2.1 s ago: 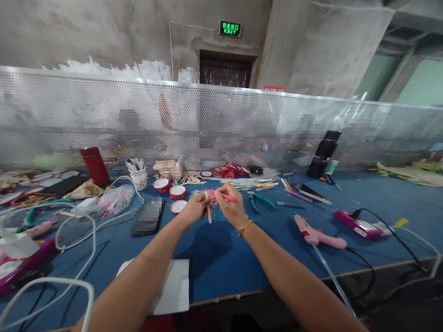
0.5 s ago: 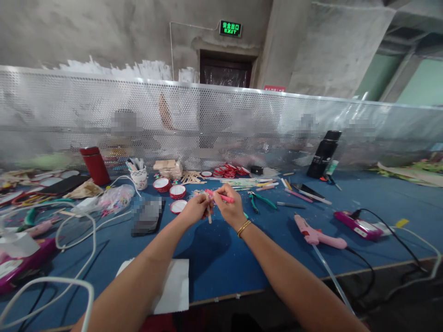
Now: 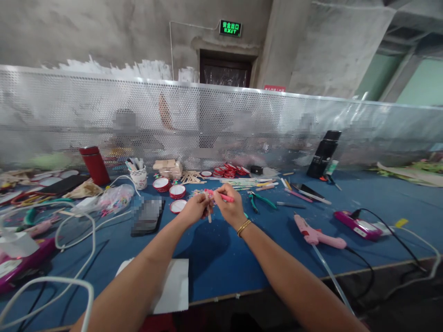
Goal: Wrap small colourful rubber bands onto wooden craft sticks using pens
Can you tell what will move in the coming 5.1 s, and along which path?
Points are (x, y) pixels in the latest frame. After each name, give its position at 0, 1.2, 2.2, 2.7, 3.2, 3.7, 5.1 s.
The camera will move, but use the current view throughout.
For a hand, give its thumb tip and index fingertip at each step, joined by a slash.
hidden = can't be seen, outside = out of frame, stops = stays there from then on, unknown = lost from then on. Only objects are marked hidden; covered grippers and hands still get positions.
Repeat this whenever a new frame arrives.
left hand: (215, 198)/(212, 204) (213, 205)/(211, 208) (215, 205)/(210, 209) (216, 206)/(212, 209) (217, 205)/(211, 209) (217, 206)/(212, 209) (210, 211)/(209, 211)

